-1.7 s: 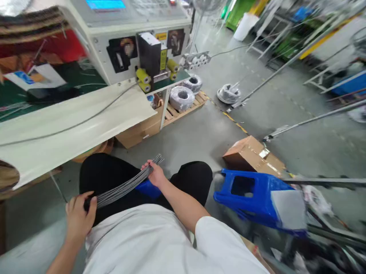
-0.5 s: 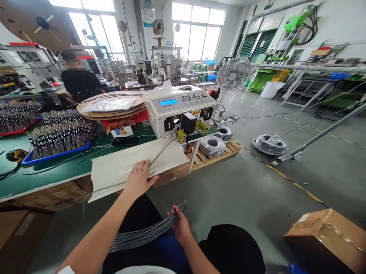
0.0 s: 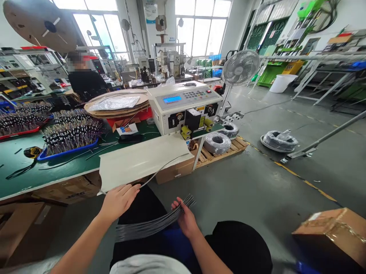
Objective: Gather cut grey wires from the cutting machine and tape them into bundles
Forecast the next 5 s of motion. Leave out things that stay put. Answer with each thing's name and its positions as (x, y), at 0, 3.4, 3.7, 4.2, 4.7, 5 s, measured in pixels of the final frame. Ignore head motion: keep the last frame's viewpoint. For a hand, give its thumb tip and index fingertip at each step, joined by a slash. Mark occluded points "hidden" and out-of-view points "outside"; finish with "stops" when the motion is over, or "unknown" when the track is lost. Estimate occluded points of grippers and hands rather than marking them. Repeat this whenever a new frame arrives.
single grey wire: hidden hidden (147, 167) (147, 167) (147, 167) (137, 169)
left hand: (136, 191)/(140, 186) (128, 243)/(136, 239) (127, 238)/(131, 234) (132, 228)/(135, 219) (162, 176)/(160, 159) (162, 170)/(160, 154)

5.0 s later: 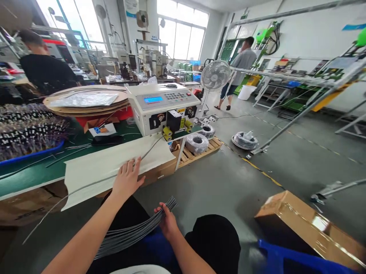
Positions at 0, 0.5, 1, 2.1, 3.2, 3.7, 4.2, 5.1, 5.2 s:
single grey wire: (112, 177) (116, 178) (115, 206) hidden hidden hidden hidden hidden hidden
single grey wire: hidden hidden hidden (120, 154) (119, 173) (120, 174) (114, 220) hidden hidden
left hand: (143, 175)/(140, 157) (142, 175)/(140, 158) (119, 208)/(121, 203) (115, 235)/(119, 227) (143, 172)/(138, 154) (139, 178)/(136, 161) (118, 220)/(124, 210) (111, 247)/(116, 232) (105, 243)/(107, 229)

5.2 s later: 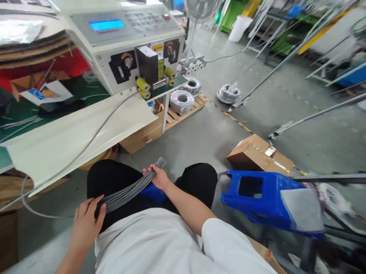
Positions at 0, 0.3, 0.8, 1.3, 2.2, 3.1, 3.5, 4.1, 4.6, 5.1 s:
bundle of cut grey wires: (129, 192) (131, 191) (135, 189) (132, 192) (138, 185) (129, 191) (132, 190) (131, 192) (133, 191) (136, 185)
single grey wire: (80, 154) (80, 154) (80, 154) (59, 166) (108, 196) hidden hidden hidden hidden hidden
single grey wire: hidden hidden hidden hidden hidden (91, 146) (91, 146) (68, 159) (77, 154) (105, 198)

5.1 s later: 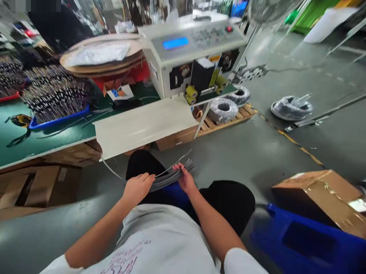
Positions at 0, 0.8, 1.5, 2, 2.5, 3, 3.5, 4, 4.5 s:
bundle of cut grey wires: (164, 180) (160, 183) (163, 182) (160, 184) (161, 182) (162, 180) (162, 182) (157, 184) (161, 183)
single grey wire: hidden (135, 132) (135, 132) (134, 134) (137, 140) (142, 185) (138, 190) hidden hidden
left hand: (152, 179)/(154, 176) (140, 188)/(142, 180) (150, 180)/(150, 176) (164, 140)/(158, 120) (160, 140)/(157, 125) (157, 182)/(158, 179) (156, 188)/(156, 184) (137, 183)/(136, 182) (142, 180)/(141, 181)

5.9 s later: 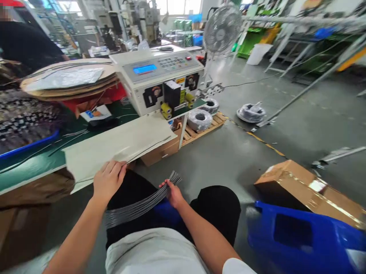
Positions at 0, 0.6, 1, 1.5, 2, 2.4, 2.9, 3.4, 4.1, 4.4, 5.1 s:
single grey wire: (117, 167) (121, 216) hidden hidden hidden hidden hidden hidden hidden hidden hidden
single grey wire: hidden (112, 157) (112, 157) (112, 157) (112, 157) (103, 157) (115, 181) (119, 216) hidden hidden hidden
left hand: (126, 171)/(126, 163) (139, 211)/(140, 207) (129, 215)/(131, 207) (121, 214)/(121, 208) (134, 192)/(139, 185) (138, 157)/(133, 141) (127, 181)/(130, 173) (136, 216)/(141, 209) (118, 214)/(120, 208) (125, 209)/(124, 207) (138, 158)/(133, 141)

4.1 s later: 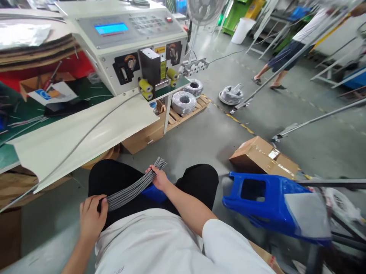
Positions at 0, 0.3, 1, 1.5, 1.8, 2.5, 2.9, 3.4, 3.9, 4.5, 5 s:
bundle of cut grey wires: (129, 193) (132, 191) (133, 192) (133, 190) (132, 190) (133, 188) (131, 189) (137, 187) (136, 190) (129, 193) (137, 187)
single grey wire: (73, 148) (73, 148) (84, 143) (92, 150) (97, 169) (103, 205) hidden hidden hidden hidden hidden
single grey wire: hidden hidden hidden hidden hidden (85, 141) (85, 141) (85, 141) (85, 141) (89, 152) (109, 193)
left hand: (104, 201)/(105, 196) (111, 196)/(110, 195) (118, 144)/(109, 125) (118, 147)/(109, 129) (108, 168)/(110, 159) (121, 200)/(124, 193) (106, 200)/(107, 193) (117, 195)/(122, 189) (117, 184)/(124, 176) (113, 149)/(105, 134) (117, 190)/(119, 185)

